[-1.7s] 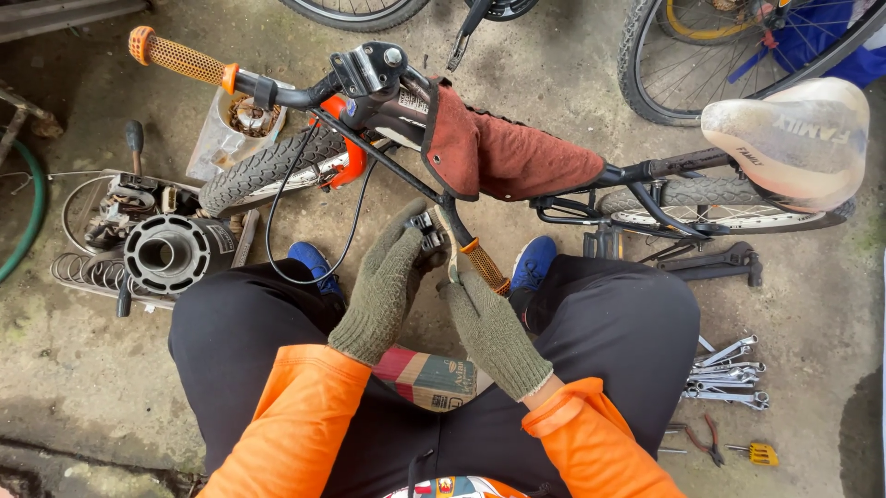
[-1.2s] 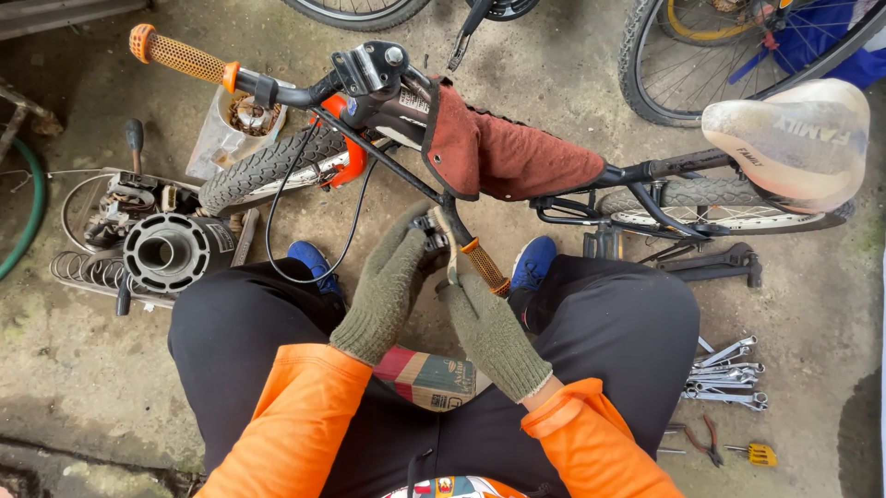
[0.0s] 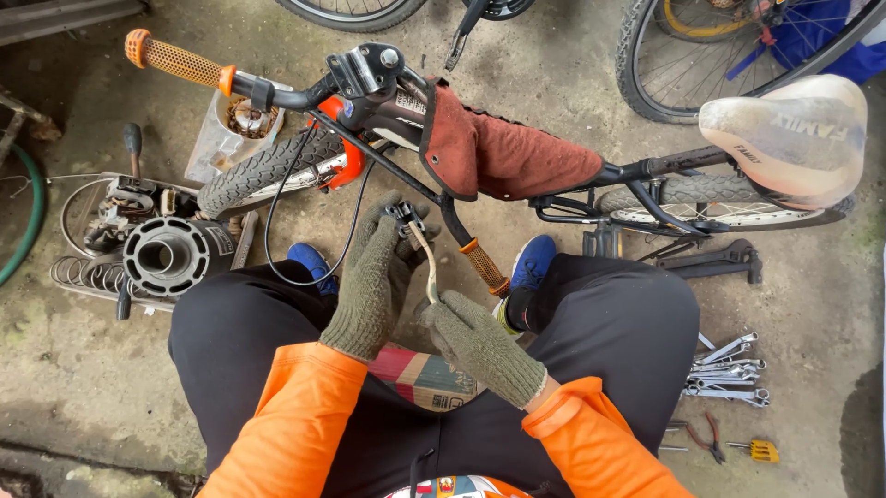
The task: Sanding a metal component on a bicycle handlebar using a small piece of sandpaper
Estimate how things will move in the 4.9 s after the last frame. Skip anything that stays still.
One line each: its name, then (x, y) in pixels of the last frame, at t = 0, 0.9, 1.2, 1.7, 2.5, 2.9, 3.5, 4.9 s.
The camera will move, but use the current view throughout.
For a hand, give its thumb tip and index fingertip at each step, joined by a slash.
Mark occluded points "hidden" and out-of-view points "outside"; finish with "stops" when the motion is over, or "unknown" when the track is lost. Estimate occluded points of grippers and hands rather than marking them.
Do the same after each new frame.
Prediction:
worn green and white toothbrush: (431, 259) (444, 253) (424, 259) (439, 255) (442, 256) (454, 249) (449, 251) (443, 256)
black four-hole stem clamp plate: (404, 219) (424, 228) (395, 215) (421, 228) (422, 232) (435, 231) (430, 231) (414, 229)
left hand: (393, 224)/(409, 198) (425, 235)/(427, 212) (388, 220)/(388, 195) (409, 233)/(413, 199) (407, 232)/(427, 206) (435, 239)/(436, 203) (425, 236)/(426, 200) (410, 231)/(424, 211)
right hand: (441, 338)/(431, 326) (442, 333)/(431, 308) (442, 337)/(424, 315) (442, 329)/(431, 301) (446, 315)/(439, 308) (447, 303)/(436, 280) (445, 306)/(432, 303) (445, 332)/(432, 303)

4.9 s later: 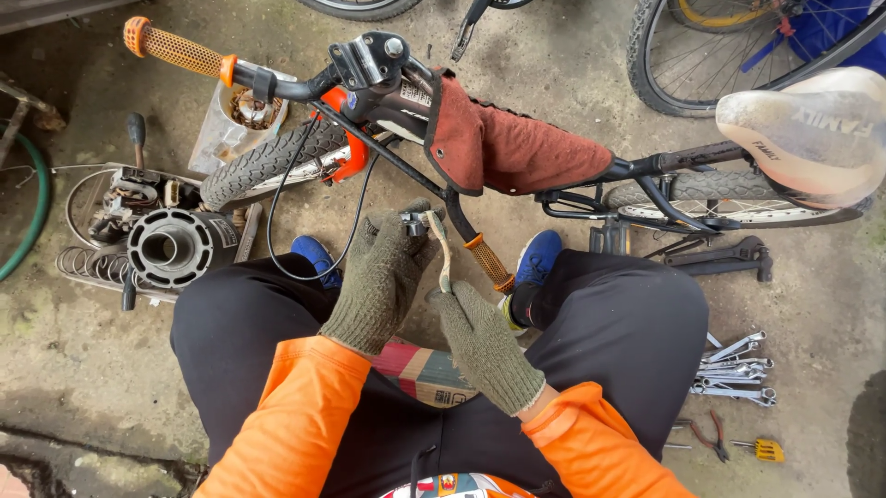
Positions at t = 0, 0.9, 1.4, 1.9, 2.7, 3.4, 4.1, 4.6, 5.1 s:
worn green and white toothbrush: (446, 250) (445, 244) (496, 235) (466, 214) (416, 189) (367, 19) outside outside outside
black four-hole stem clamp plate: (417, 223) (397, 220) (420, 230) (436, 231) (409, 205) (366, 66) (362, 72) stops
left hand: (413, 225)/(426, 205) (351, 209)/(377, 211) (386, 214)/(384, 213) (390, 237)/(421, 236) (389, 213)/(402, 200) (383, 198)/(410, 203) (390, 205)/(422, 214) stops
right hand: (448, 327)/(434, 297) (438, 298)/(441, 289) (443, 285)/(470, 250) (423, 273)/(457, 222) (424, 215)/(413, 170) (394, 109)/(386, 28) (396, 121)/(379, 26) (390, 116)/(382, 34) (384, 119)/(374, 42)

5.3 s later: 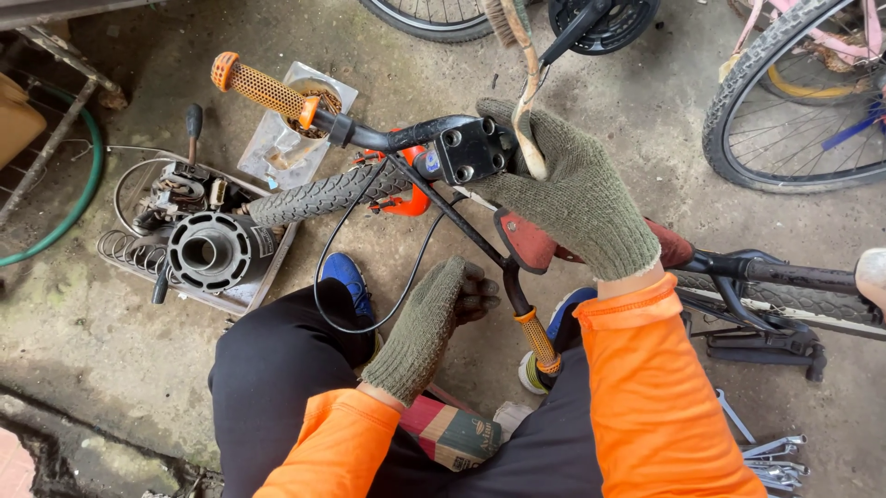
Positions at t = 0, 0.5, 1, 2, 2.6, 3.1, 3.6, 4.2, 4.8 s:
worn green and white toothbrush: (533, 72) (547, 70) (595, 186) (368, 170) (404, 79) (390, 77) (371, 79) (364, 80) (475, 69)
black four-hole stem clamp plate: (472, 152) (472, 152) (486, 170) stops
small steel bolt: hidden hidden (310, 131) (310, 131) (310, 131) (310, 131) (288, 111) (282, 104) (306, 104)
left hand: (460, 270)/(486, 278) (446, 263)/(476, 274) (439, 261)/(459, 261) (364, 203)/(388, 185) (310, 145)/(308, 134) (308, 129)/(295, 111) (310, 123)/(293, 96) (293, 102)/(285, 102) (324, 125)/(318, 91)
right hand: (482, 190)/(488, 114) (483, 193)/(499, 103) (483, 246)/(529, 192) (355, 255)/(355, 218) (412, 199)/(400, 148) (411, 216)/(394, 183) (404, 213)/(387, 180) (413, 213)/(397, 177) (461, 195)/(475, 123)

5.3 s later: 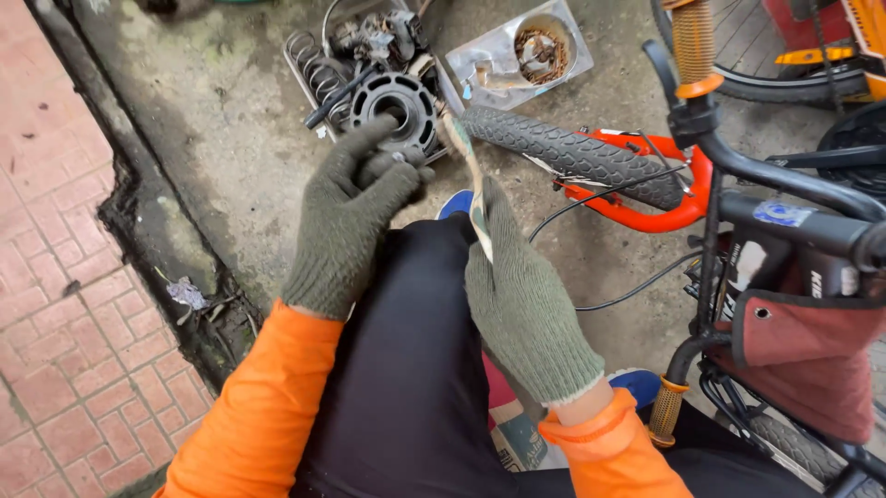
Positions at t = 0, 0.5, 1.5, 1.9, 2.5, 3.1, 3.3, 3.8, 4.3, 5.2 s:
worn green and white toothbrush: (476, 176) (481, 210) (454, 245) (464, 245) (468, 242) (451, 251) (467, 246) (464, 248) (464, 249) (447, 255)
small steel bolt: (422, 174) (416, 172) (399, 165) (404, 168) (422, 178) (403, 171) (426, 183) (423, 184) (425, 188) (400, 171)
left hand: (403, 177)/(389, 127) (430, 172)/(440, 140) (408, 204)/(418, 169) (419, 208)/(432, 178) (431, 213)/(441, 184) (417, 214)/(430, 179) (433, 223)/(441, 197) (431, 220)/(443, 195) (431, 224)/(444, 195) (403, 211)/(412, 177)
right hand: (469, 261)/(484, 194) (483, 287)/(483, 216) (464, 318)/(464, 260) (465, 321)/(468, 260) (462, 318)/(468, 259) (454, 327)/(458, 267) (459, 319)/(467, 262) (459, 322)/(468, 264) (459, 322)/(467, 264) (449, 332)/(452, 273)

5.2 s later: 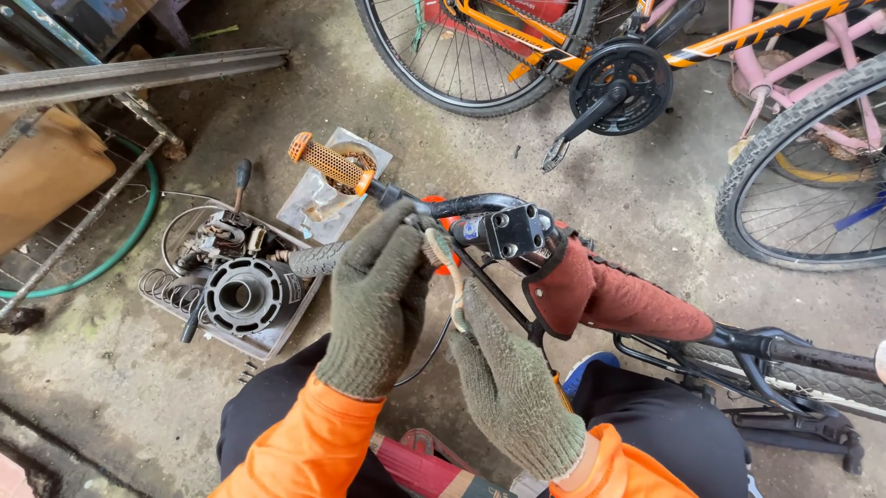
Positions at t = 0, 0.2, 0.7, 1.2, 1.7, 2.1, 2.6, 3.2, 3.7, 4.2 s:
worn green and white toothbrush: (455, 278) (480, 272) (470, 276) (475, 276) (474, 279) (482, 278) (481, 283) (480, 279) (482, 277) (468, 279)
small steel bolt: (415, 221) (421, 224) (433, 230) (438, 234) hidden hidden hidden hidden (442, 236) (424, 225)
left hand: (412, 236)/(422, 202) (451, 257)/(458, 225) (434, 251)/(440, 211) (436, 256)/(441, 217) (437, 254)/(442, 233) (442, 264)/(450, 242) (445, 262)/(454, 244) (456, 261)/(461, 239) (443, 262)/(453, 231) (424, 243)/(435, 215)
right hand: (457, 355)/(461, 296) (469, 344)/(479, 289) (467, 349)/(474, 295) (474, 345)/(483, 290) (477, 352)/(484, 291) (480, 352)/(487, 294) (482, 351)/(484, 295) (480, 347)/(484, 291) (480, 346)/(484, 289) (474, 349)/(477, 293)

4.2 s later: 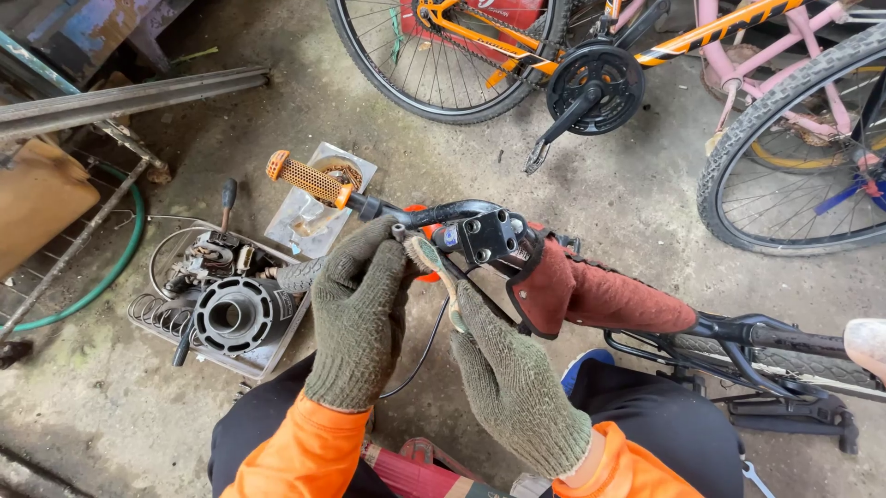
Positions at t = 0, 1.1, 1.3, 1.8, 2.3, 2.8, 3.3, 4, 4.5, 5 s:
small steel bolt: (400, 232) (421, 246) (412, 248) (413, 240) (426, 243) (425, 245) (424, 242) (420, 243) (417, 245) (394, 234)
left hand: (401, 250)/(412, 222) (431, 267)/(438, 246) (416, 260)/(428, 239) (412, 255)/(424, 228) (426, 259)/(441, 237) (426, 260)/(439, 242) (425, 259)/(438, 240) (433, 258)/(445, 240) (420, 257)/(431, 235) (394, 246)/(410, 220)

